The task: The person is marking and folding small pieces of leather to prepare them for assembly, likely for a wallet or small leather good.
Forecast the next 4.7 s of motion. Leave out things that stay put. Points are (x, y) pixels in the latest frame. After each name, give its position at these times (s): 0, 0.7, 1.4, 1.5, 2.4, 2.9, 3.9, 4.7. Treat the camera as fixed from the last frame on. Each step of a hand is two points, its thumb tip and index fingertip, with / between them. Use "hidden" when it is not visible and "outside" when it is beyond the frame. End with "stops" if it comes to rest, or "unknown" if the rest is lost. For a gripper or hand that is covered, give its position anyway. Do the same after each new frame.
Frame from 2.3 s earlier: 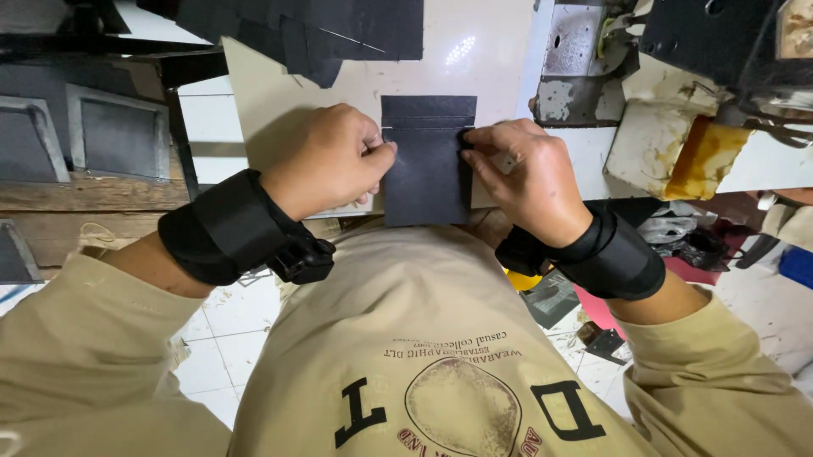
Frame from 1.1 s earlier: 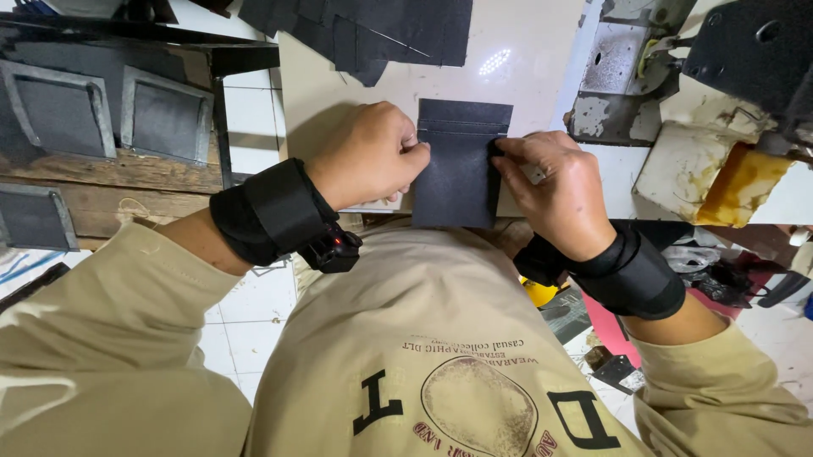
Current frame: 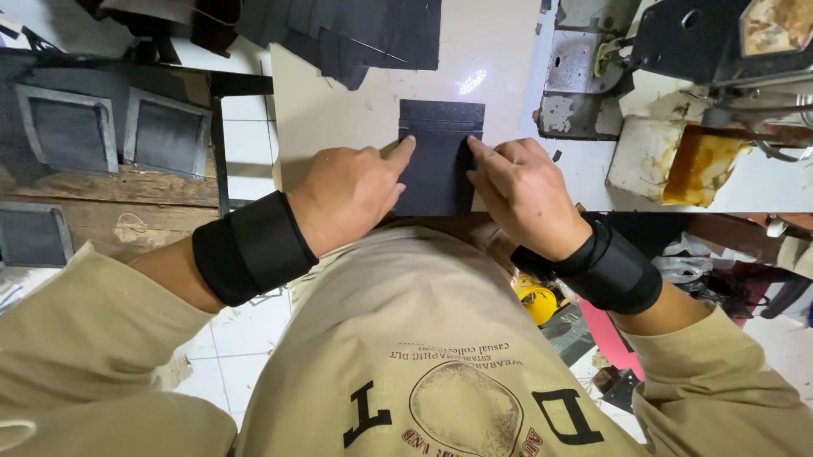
black leather card-slot assembly: (438, 157) (437, 158) (436, 166) (432, 169) (458, 200) (463, 199) (463, 270) (477, 286)
left hand: (399, 191)/(409, 142) (409, 163)/(394, 173) (392, 177)/(383, 153) (400, 155)/(391, 121) (422, 192)/(400, 146) (358, 204)/(346, 190) (456, 288)/(506, 207) (485, 303)/(544, 208)
right hand: (476, 179)/(469, 143) (467, 179)/(466, 144) (473, 201)/(469, 144) (474, 194)/(472, 145) (503, 194)/(516, 137) (543, 164)/(558, 141) (556, 188)/(559, 185) (555, 197)/(559, 190)

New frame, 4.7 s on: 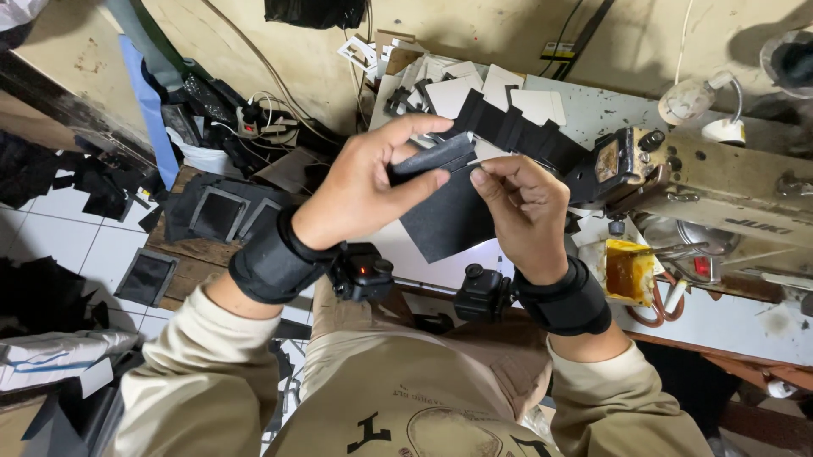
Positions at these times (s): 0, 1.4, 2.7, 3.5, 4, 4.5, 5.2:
black leather card-slot assembly: (445, 199) (468, 169) (455, 172) (458, 176) stops
left hand: (440, 176)/(450, 132) (431, 172)/(433, 147) (421, 160)/(423, 144) (423, 161)/(424, 150) (429, 162)/(433, 148) (428, 164)/(430, 127) (433, 163)/(433, 143)
right hand: (477, 174)/(480, 174) (511, 159)/(518, 145) (497, 165)/(501, 150) (499, 160)/(506, 163) (497, 159)/(501, 143) (497, 163)/(499, 145) (493, 163)/(495, 152)

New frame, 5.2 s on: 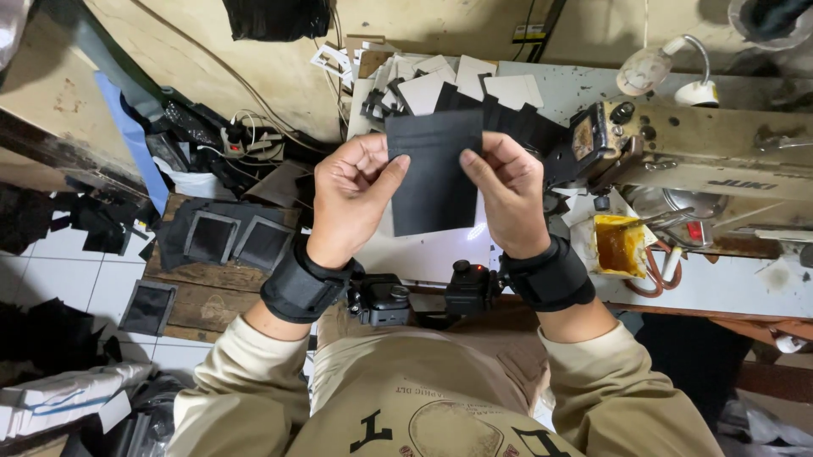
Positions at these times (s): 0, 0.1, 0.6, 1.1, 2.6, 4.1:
black leather card-slot assembly: (434, 171) (438, 170) (424, 151) (421, 156) (192, 445) hidden
left hand: (405, 161)/(403, 141) (409, 166)/(394, 129) (420, 199)/(417, 163) (422, 208)/(422, 168) outside (395, 160)/(376, 141)
right hand: (464, 156)/(466, 145) (458, 163)/(460, 134) (443, 182)/(461, 124) (432, 196)/(454, 129) (366, 218)/(354, 186) (516, 188)/(510, 183)

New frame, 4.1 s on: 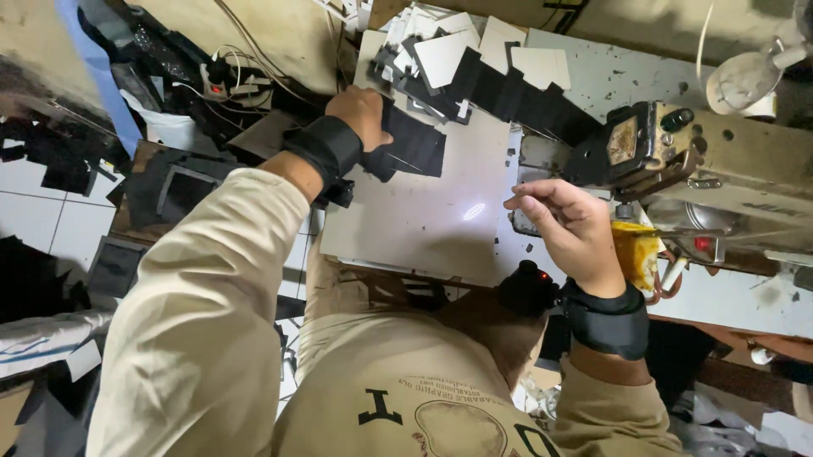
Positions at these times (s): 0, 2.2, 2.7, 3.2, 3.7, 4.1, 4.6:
T-shaped black leather piece: hidden (457, 144) (431, 242) stops
square black leather panel with glued edges: (116, 263) hidden hidden hidden (90, 291) (136, 282) (146, 265)
left hand: (388, 139)/(368, 113) (450, 121)/(445, 111) (381, 173)/(385, 147) (164, 268)/(147, 238) (157, 304)/(155, 302) (139, 313)/(141, 303) (105, 284)/(100, 278)
right hand: (525, 201)/(518, 193) (518, 185)/(520, 181) (489, 198)/(493, 193) (444, 207)/(444, 198) (440, 205)/(440, 194) (450, 212)/(449, 199) (469, 210)/(472, 200)

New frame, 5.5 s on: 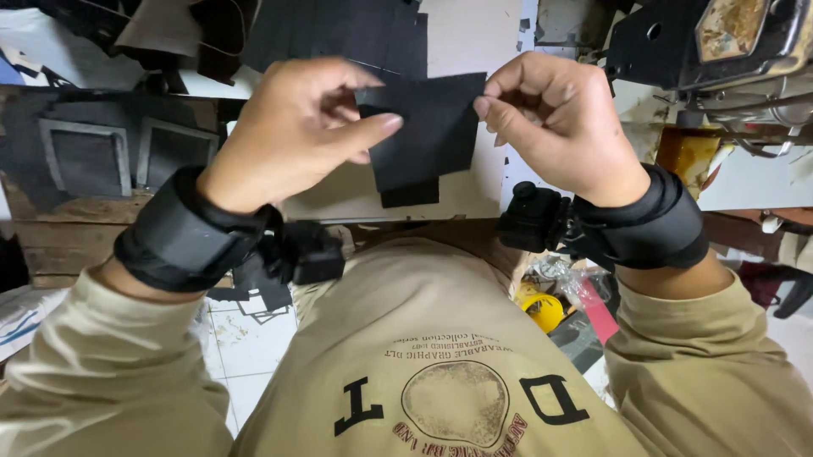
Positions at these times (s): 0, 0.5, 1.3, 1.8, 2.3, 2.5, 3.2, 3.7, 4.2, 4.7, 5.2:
square black leather panel with glued edges: (423, 129) (425, 143) (421, 163) (417, 169) (415, 173) stops
left hand: (392, 126)/(387, 95) (383, 128)/(380, 143) (383, 146)/(378, 165) (381, 148)/(373, 170) (382, 151)/(368, 175) (381, 150)/(368, 176) (381, 152)/(368, 178) (382, 154)/(371, 178) (382, 154)/(369, 180) (382, 154)/(366, 184) (381, 154)/(365, 186)
right hand: (483, 106)/(490, 108) (473, 122)/(482, 96) (463, 146)/(463, 124) (461, 153)/(455, 130) (458, 160)/(453, 138) (459, 160)/(451, 137) (459, 159)/(451, 140) (460, 157)/(450, 140) (458, 158)/(446, 139) stops

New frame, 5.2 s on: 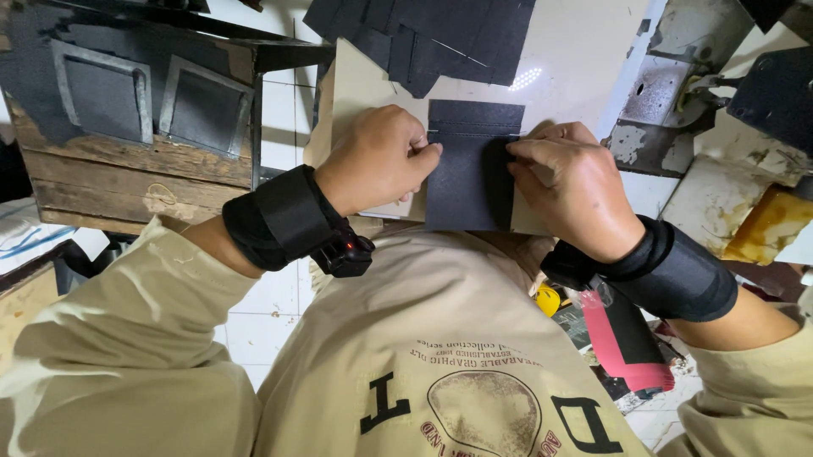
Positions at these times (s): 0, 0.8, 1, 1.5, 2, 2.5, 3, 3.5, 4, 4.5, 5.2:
T-shaped black leather piece: (475, 117) (475, 117) (475, 117) (475, 117) (475, 117) (475, 117) (485, 99) (597, 123) (650, 59) (694, 67) (715, 96)
square black leather panel with glued edges: (471, 182) (472, 178) (474, 179) (467, 171) (470, 169) (471, 169) (467, 157) (543, 204) (528, 203) (551, 208) (569, 232)
left hand: (439, 150)/(415, 182) (448, 146)/(413, 180) (440, 149)/(406, 164) (422, 186)/(439, 138) (425, 184)/(441, 132) (428, 172)/(439, 130) (442, 135)/(453, 64) (525, 164)/(524, 106) (427, 154)/(414, 123) (466, 161)/(459, 149) (473, 181)/(479, 167)
right hand: (519, 174)/(510, 149) (521, 171)/(518, 149) (525, 172)/(518, 149) (517, 173)/(506, 141) (519, 173)/(509, 136) (518, 177)/(512, 142) (530, 178)/(527, 155) (629, 163)/(629, 133) (672, 133)/(682, 134) (697, 123)/(708, 111) (732, 125)/(751, 113)

